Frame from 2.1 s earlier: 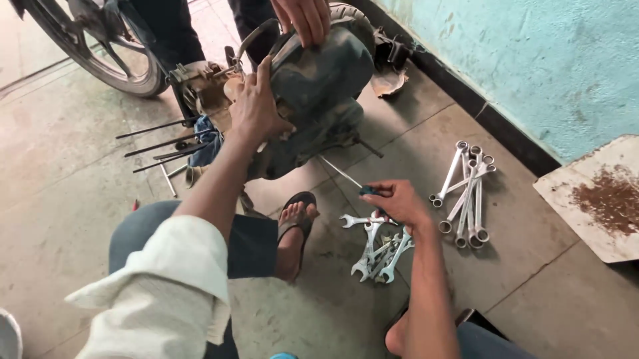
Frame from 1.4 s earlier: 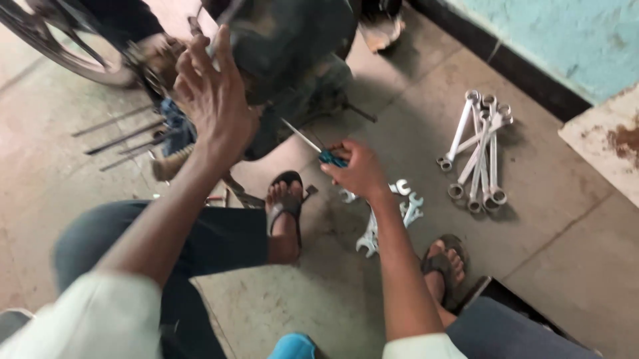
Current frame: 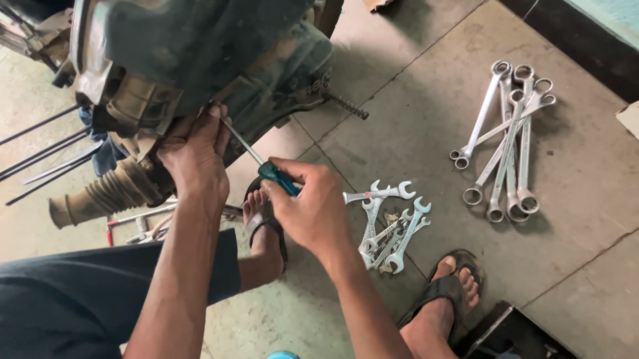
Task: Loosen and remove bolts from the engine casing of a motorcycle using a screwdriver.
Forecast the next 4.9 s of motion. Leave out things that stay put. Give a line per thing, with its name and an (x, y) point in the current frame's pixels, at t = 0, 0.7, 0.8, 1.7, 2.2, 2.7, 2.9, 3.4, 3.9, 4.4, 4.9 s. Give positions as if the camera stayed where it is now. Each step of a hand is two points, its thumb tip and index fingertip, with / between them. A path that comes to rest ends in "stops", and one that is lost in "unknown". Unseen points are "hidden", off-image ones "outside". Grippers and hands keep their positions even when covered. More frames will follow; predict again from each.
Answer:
teal-handled screwdriver: (263, 166) (249, 154) (250, 152) (255, 158) (262, 145) (262, 152) (261, 149) (272, 159) (267, 161) (264, 172) (268, 171)
left hand: (217, 111)/(210, 100) (217, 116)/(229, 113) (215, 115)/(232, 115) (210, 118)/(234, 119) (220, 119)/(241, 114) (212, 120)/(229, 112) (219, 119)/(234, 115) (216, 123)/(228, 116) (201, 126)/(203, 114) (192, 127)/(188, 120) (197, 119)/(188, 114)
right hand: (267, 180)/(269, 165) (240, 168)/(253, 172) (245, 166)/(255, 177) (250, 176)/(267, 174) (278, 180)/(269, 144) (269, 177)/(268, 152) (261, 180)/(268, 139) (284, 189)/(281, 160) (304, 191)/(284, 152) (286, 194)/(290, 174) (303, 190)/(304, 186)

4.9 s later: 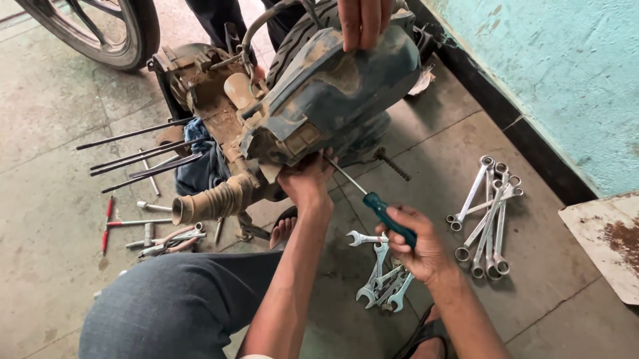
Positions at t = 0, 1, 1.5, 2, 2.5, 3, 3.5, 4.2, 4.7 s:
teal-handled screwdriver: (366, 195) (366, 200) (371, 200) (369, 201) (369, 206) (371, 205) (374, 208) stops
left hand: (322, 148)/(310, 142) (317, 156)/(305, 146) (332, 156)/(337, 155) (328, 155)/(332, 151) (327, 157)/(317, 158) (327, 157)/(317, 153) (325, 160)/(316, 165) (319, 161)/(317, 153) (315, 161)/(317, 158)
right hand: (393, 213)/(389, 211) (407, 213)/(396, 220) (417, 213)/(399, 219) (408, 209)/(398, 205) (422, 212)/(400, 206) (407, 222)/(407, 215) (411, 228)/(409, 223) (409, 234)/(409, 220) (414, 237)/(412, 230)

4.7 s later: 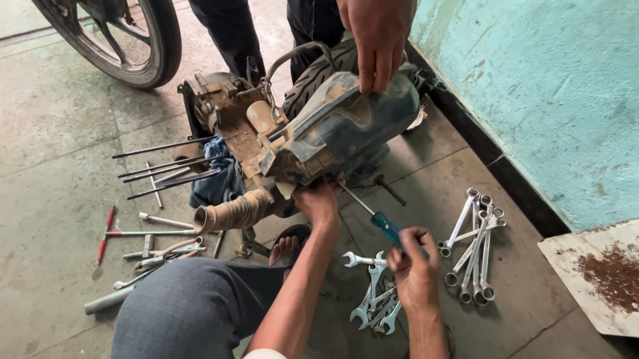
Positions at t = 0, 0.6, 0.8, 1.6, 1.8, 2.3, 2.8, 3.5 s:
left hand: (321, 172)/(322, 169) (322, 172)/(319, 164) (322, 172)/(319, 164) (322, 175)/(322, 179) (322, 173)/(322, 179) (323, 172)/(326, 175) (326, 173)/(335, 166) (319, 178)/(319, 171)
right hand: (408, 241)/(406, 236) (405, 240)/(407, 227) (403, 236)/(406, 234) (410, 234)/(408, 230) (388, 246)/(401, 235) (405, 242)/(404, 230) (406, 238)/(409, 236) (397, 249)/(407, 240)

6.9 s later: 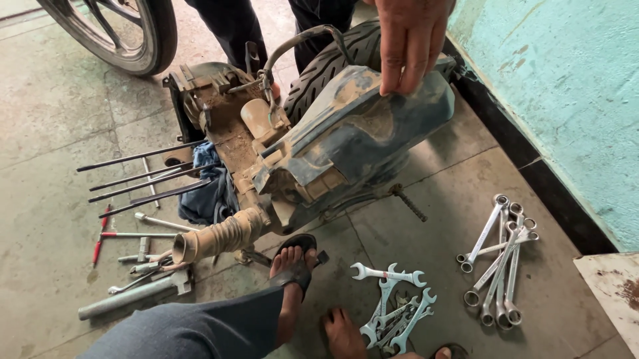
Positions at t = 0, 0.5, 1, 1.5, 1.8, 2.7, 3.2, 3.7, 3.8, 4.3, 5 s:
teal-handled screwdriver: hidden hidden hidden outside outside (464, 303) (488, 271) (450, 256) (443, 249) (438, 214) (443, 207)
bunch of small dark screws: hidden hidden hidden (507, 354) (515, 358) (519, 353) stops
right hand: (329, 329)/(324, 319) (358, 305)/(359, 299) (475, 329)/(481, 332) (503, 352)/(510, 349) (505, 355)/(519, 350) (489, 321)/(474, 293) (491, 297)/(483, 271) (453, 281)/(447, 258) (446, 271)/(441, 250) (439, 232)/(438, 218) (445, 228)/(445, 212)

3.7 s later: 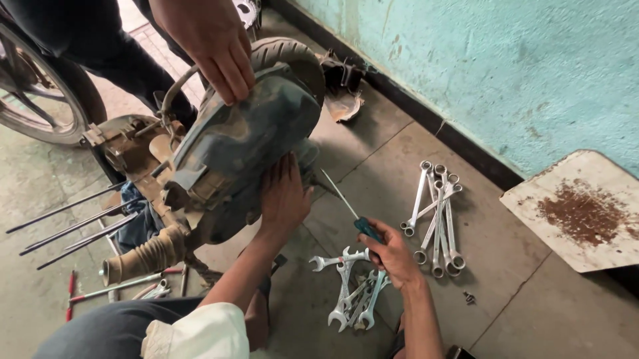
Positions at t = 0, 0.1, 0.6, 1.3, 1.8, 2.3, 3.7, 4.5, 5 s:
teal-handled screwdriver: (358, 220) (351, 216) (340, 188) (344, 181) (344, 187) (357, 183) (293, 171) (268, 171) (328, 243)
left hand: (313, 191)/(291, 154) (312, 182)/(290, 150) (290, 131)/(286, 124) (283, 138)/(279, 135) (279, 143)/(265, 139) (272, 144)/(264, 139) (220, 205)/(208, 184) (273, 163)/(279, 171) (329, 247)/(312, 245)
right hand: (362, 239)/(359, 223) (355, 233)/(353, 218) (342, 203)/(344, 192) (348, 198)/(347, 185) (349, 201)/(348, 190) (343, 188)/(344, 187) (274, 169)/(278, 155) (329, 150)/(317, 138) (326, 97)/(320, 88)

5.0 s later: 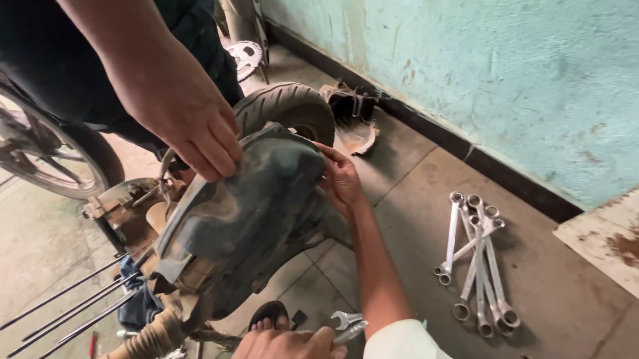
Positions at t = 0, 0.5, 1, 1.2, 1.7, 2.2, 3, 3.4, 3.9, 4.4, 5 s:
teal-handled screwdriver: (334, 340) outside (166, 230) (161, 230) (158, 221) (161, 219) (167, 225) (154, 247) (132, 244) (156, 230) (158, 224)
dusty black plastic casing cover: (250, 204) (250, 204) (256, 207) (247, 205) (248, 199) (250, 202) (252, 203) (252, 208) (252, 219) (263, 222) (385, 243)
left hand: (336, 347)/(316, 343) outside (180, 223)/(173, 233) (175, 223)/(170, 228) (176, 230)/(167, 214) (178, 225)/(174, 209) (178, 224)/(176, 215) (175, 231)/(180, 226) (171, 234)/(174, 224) (166, 234)/(171, 234) (170, 245)/(157, 241)
right hand: (326, 155)/(320, 144) (324, 170)/(323, 162) (269, 217)/(273, 204) (285, 214)/(276, 205) (283, 208)/(282, 199) (242, 247)/(240, 234) (231, 273)/(245, 248) (251, 232)/(236, 229) (268, 242)/(261, 238) (297, 237)/(274, 212) (389, 262)/(361, 253)

